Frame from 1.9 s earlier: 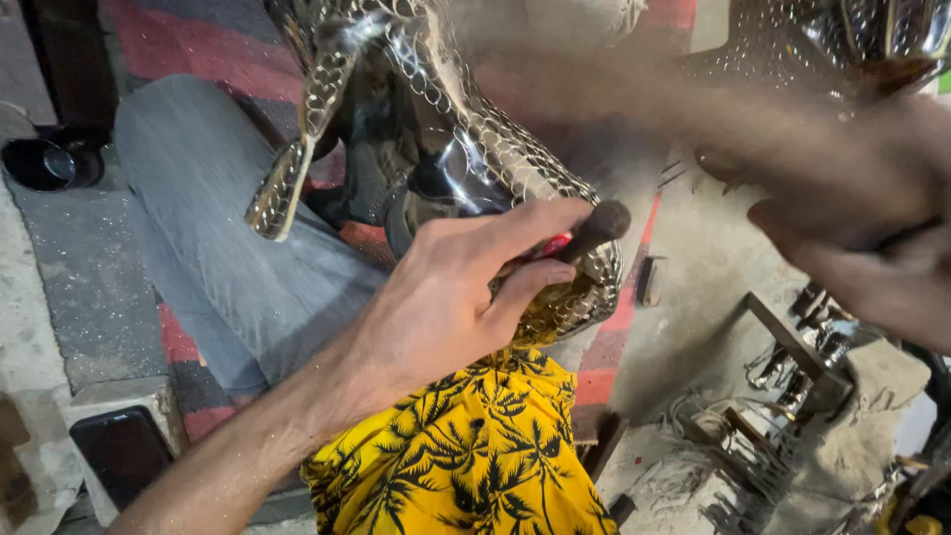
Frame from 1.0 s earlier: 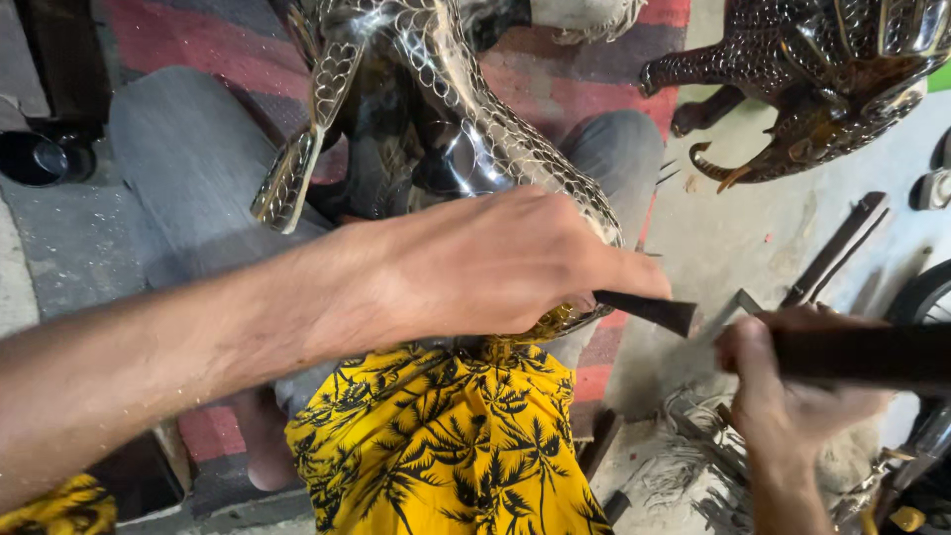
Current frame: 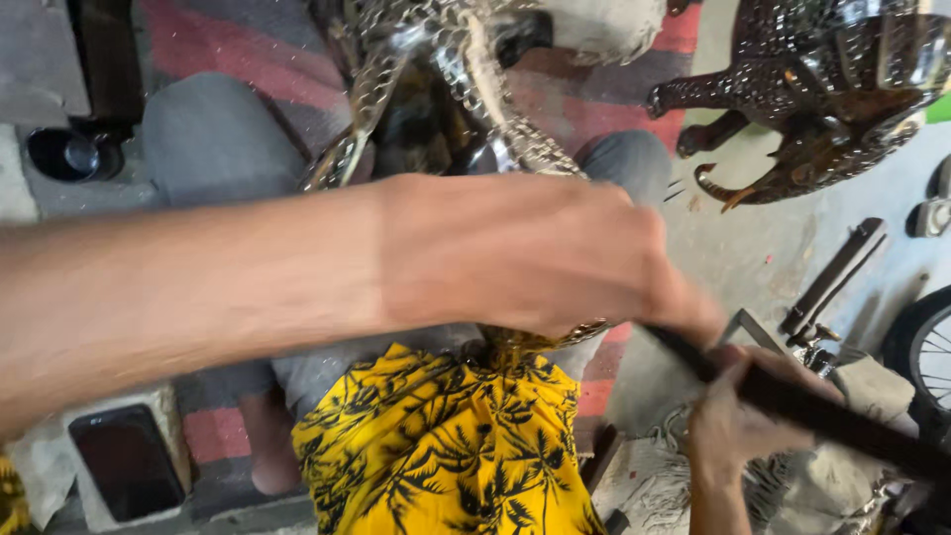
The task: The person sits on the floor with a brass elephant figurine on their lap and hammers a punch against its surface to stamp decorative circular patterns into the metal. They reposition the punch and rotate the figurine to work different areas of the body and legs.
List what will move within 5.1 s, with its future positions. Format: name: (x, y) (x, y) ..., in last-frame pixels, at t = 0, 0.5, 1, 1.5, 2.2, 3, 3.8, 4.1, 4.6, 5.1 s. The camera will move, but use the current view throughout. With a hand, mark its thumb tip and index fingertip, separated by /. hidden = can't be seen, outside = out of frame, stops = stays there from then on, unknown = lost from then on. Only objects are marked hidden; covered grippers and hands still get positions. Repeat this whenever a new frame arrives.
metal punch with red band: (676, 349) (680, 255) (680, 306) (679, 259) (576, 213) (516, 233) (547, 224) (565, 209) (585, 212) (612, 221)
wooden mallet stick: (840, 424) (867, 361) (898, 402) (830, 303) (601, 143) (511, 129) (501, 157) (475, 21) (740, 39) (593, 59)
left hand: (600, 300)/(681, 331) (620, 283)/(708, 242) (619, 304)/(712, 300) (620, 275)/(697, 239) (572, 244)/(572, 177) (549, 257)/(517, 222) (561, 252)/(541, 228) (574, 251)/(567, 205) (597, 247)/(597, 189) (615, 264)/(614, 218)
right hand: (729, 349)/(774, 361) (752, 344)/(797, 340) (766, 347)/(797, 352) (798, 294)/(821, 282) (768, 178)/(767, 124) (751, 139)/(703, 76) (713, 132)/(699, 81) (723, 145)/(689, 78) (790, 182)/(784, 130) (820, 197)/(819, 169)

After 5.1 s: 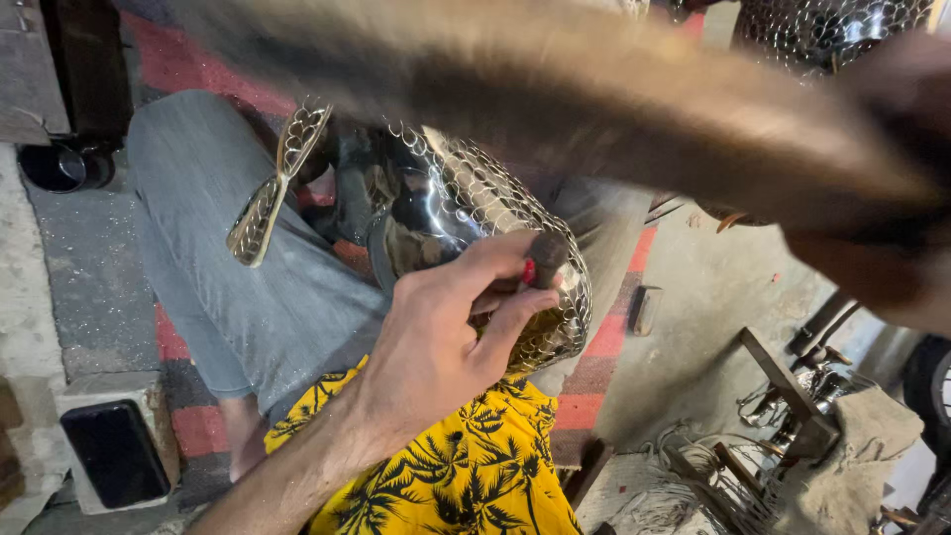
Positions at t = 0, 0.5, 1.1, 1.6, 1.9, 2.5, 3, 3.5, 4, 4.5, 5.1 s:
metal punch with red band: (541, 260) (565, 276) (618, 308) (616, 353) (625, 355) (624, 364) (605, 397) (593, 415) (576, 421) (578, 416) (620, 395)
wooden mallet stick: (550, 89) (704, 120) (767, 264) (698, 340) (813, 416) (770, 389) (766, 501) (730, 521) (684, 504) (659, 459) (794, 438)
left hand: (542, 303)/(543, 258) (554, 309)/(559, 252) (576, 336)/(633, 287) (556, 333)/(642, 336) (567, 348)/(650, 341) (564, 352)/(643, 350) (544, 357)/(621, 388) (557, 374)/(633, 419) (558, 374)/(635, 421) (567, 355)/(653, 398) (566, 340)/(657, 365)
right hand: (773, 235)/(771, 207) (767, 260)/(767, 212) (748, 335)/(773, 297) (690, 363)/(712, 374) (726, 380)/(765, 390) (673, 393)/(693, 398) (635, 376)/(653, 385) (636, 401)/(672, 410) (646, 392)/(684, 411) (647, 382)/(666, 384) (667, 387)/(691, 394)

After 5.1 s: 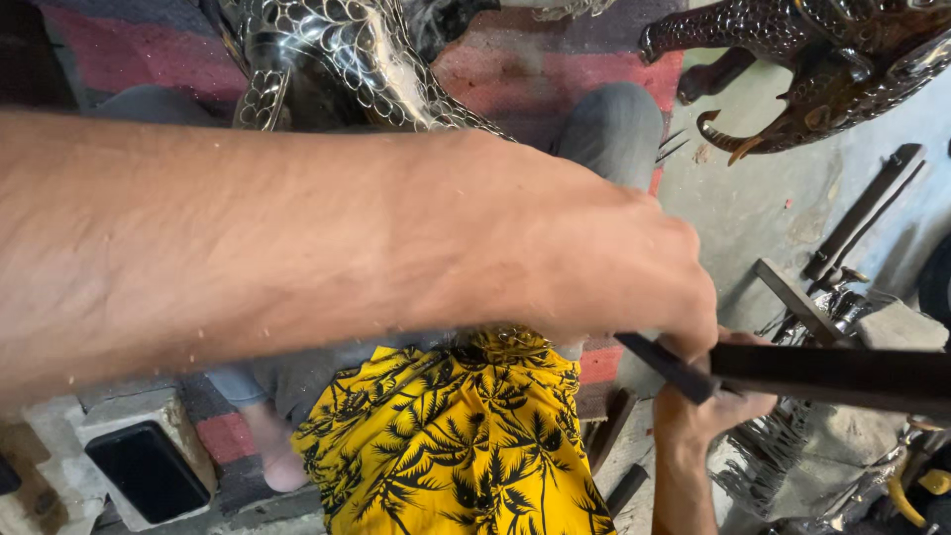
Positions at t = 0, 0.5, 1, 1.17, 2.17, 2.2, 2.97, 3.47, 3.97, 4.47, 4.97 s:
brass elephant figurine with long raised trunk: (413, 104) (413, 104) (413, 104) (413, 104) (428, 150) (427, 150) (326, 158) (351, 168) (402, 150) (433, 139) (448, 143)
metal punch with red band: (661, 366) (645, 400) (637, 337) (632, 345) hidden hidden outside outside outside outside outside
wooden mallet stick: (840, 376) (780, 473) (834, 373) (834, 390) (626, 280) (630, 279) (597, 182) (637, 103) outside outside (650, 41)
left hand: (592, 312)/(698, 328) (592, 336)/(708, 358) (564, 337)/(659, 333) (555, 321)/(642, 337) unknown
right hand: (697, 338)/(722, 341) (705, 359)/(728, 376) (690, 346)/(716, 352) (698, 348)/(728, 359) (533, 327)/(562, 308) (533, 324)/(563, 303) (500, 276)/(540, 233) (560, 239)/(583, 184) (579, 96)/(563, 43) (582, 72)/(588, 39) (574, 124)/(590, 83)

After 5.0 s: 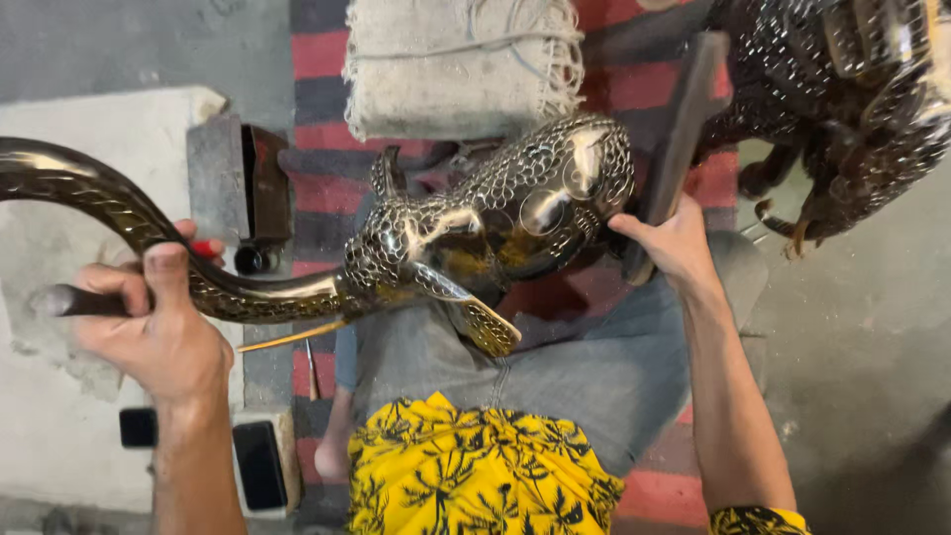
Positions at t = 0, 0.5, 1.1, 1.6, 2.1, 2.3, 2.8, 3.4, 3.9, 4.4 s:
metal punch with red band: (97, 303) (79, 277) (298, 382) (311, 429) (310, 446) (305, 437) (280, 395) (534, 199) (547, 231) (524, 223)
wooden mallet stick: (678, 149) (688, 171) (753, 232) (727, 237) (707, 245) (700, 241) (709, 217) (777, 272) (758, 296) (665, 267)
left hand: (161, 241)/(141, 294) (144, 245)/(134, 276) (297, 391)/(309, 388) (308, 388)/(326, 399) (319, 411)/(335, 420) (333, 411)/(344, 418) (307, 393)/(303, 382) (520, 219)/(549, 174) (503, 222)/(567, 208) (495, 220)/(545, 197)
right hand: (612, 221)/(630, 188) (617, 245)/(643, 217) (654, 279)/(673, 274) (647, 284)/(668, 279) (637, 291)/(660, 283) (633, 287)/(659, 278) (637, 272)/(666, 260) (671, 329)/(696, 329) (669, 289)/(690, 291) (681, 282)/(712, 286)

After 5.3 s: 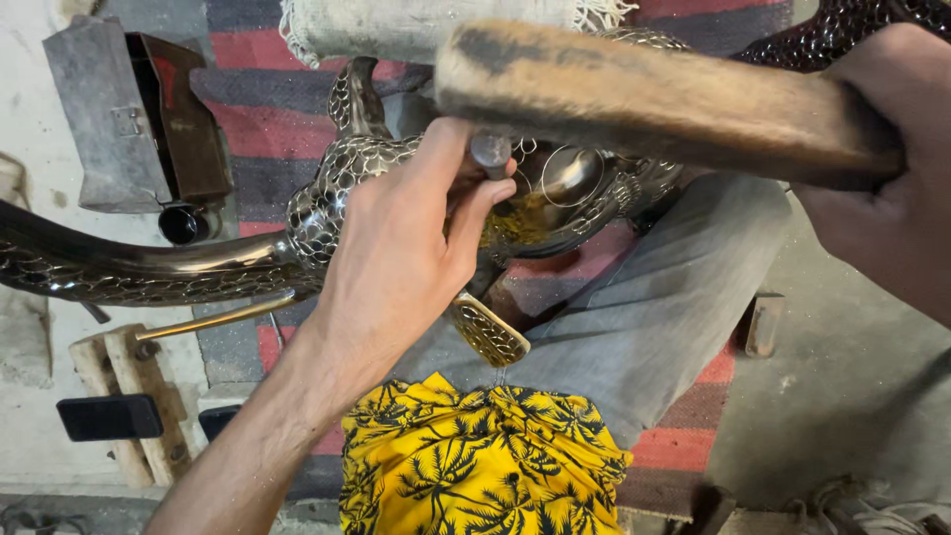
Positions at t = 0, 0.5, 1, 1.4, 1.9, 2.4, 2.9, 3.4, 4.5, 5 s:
metal punch with red band: (492, 155) (515, 158) (585, 240) (609, 165) (616, 211) (612, 198) (558, 157) (499, 128) (446, 141) (434, 131)
wooden mallet stick: (661, 107) (799, 76) (709, 288) (842, 309) (835, 241) (833, 252) (664, 125) (636, 21) (491, 61) (419, 34)
left hand: (501, 187)/(478, 144) (511, 195)/(510, 141) (500, 212)/(585, 211) (563, 195)/(634, 147) (539, 199)/(637, 188) (519, 183)/(631, 166) (545, 178)/(589, 113) (500, 167)/(488, 110) (480, 170)/(449, 138) (475, 163)/(437, 129)
right hand: (770, 154)/(808, 97) (772, 185)/(803, 146) (687, 252)/(733, 258) (697, 281)/(718, 286) (701, 262)/(707, 268) (709, 246)/(726, 258) (728, 183)/(764, 168) (730, 99)/(749, 52) (708, 124)/(706, 30) (675, 56)/outside

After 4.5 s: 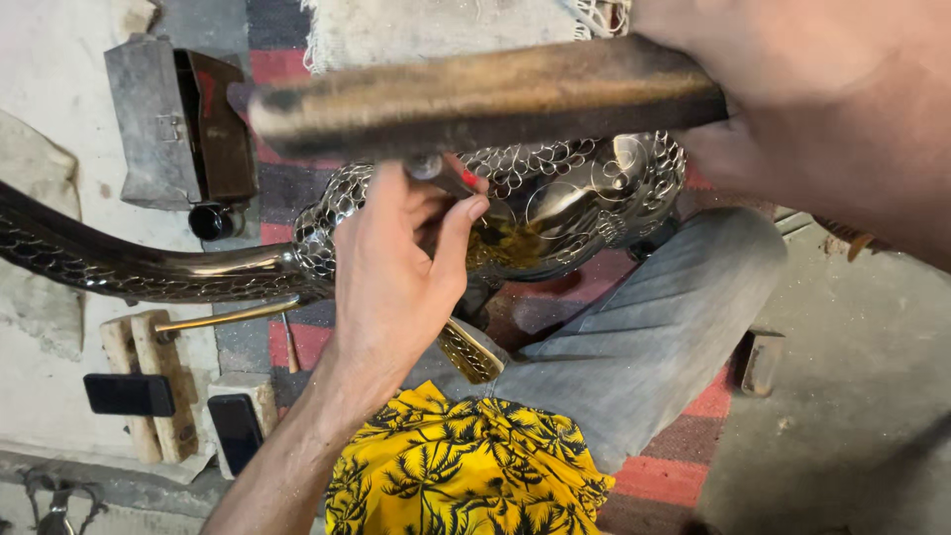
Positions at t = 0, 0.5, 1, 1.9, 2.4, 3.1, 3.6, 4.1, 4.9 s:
metal punch with red band: (443, 172) (432, 163) (446, 162) (507, 186) (575, 226) (576, 223) (577, 259) (574, 270) (556, 236)
wooden mallet stick: (490, 101) (429, 72) (474, 89) (596, 141) (802, 215) (814, 287) (811, 353) (801, 380) (779, 205)
left hand: (471, 200)/(445, 169) (468, 194)/(436, 160) (470, 187)/(446, 156) (513, 217)/(521, 174) (531, 234)/(579, 203) (530, 242)/(593, 208) (517, 249)/(591, 243) (509, 248)/(592, 257) (510, 238)/(566, 205)
right hand: (690, 171)/(686, 87) (663, 106)/(673, 52) (643, 100)/(587, 4) (725, 208)/(742, 166) (696, 274)/(728, 282) (656, 307)/(670, 315) (688, 305)/(699, 332) (681, 322)/(701, 337) (658, 267)/(698, 271)

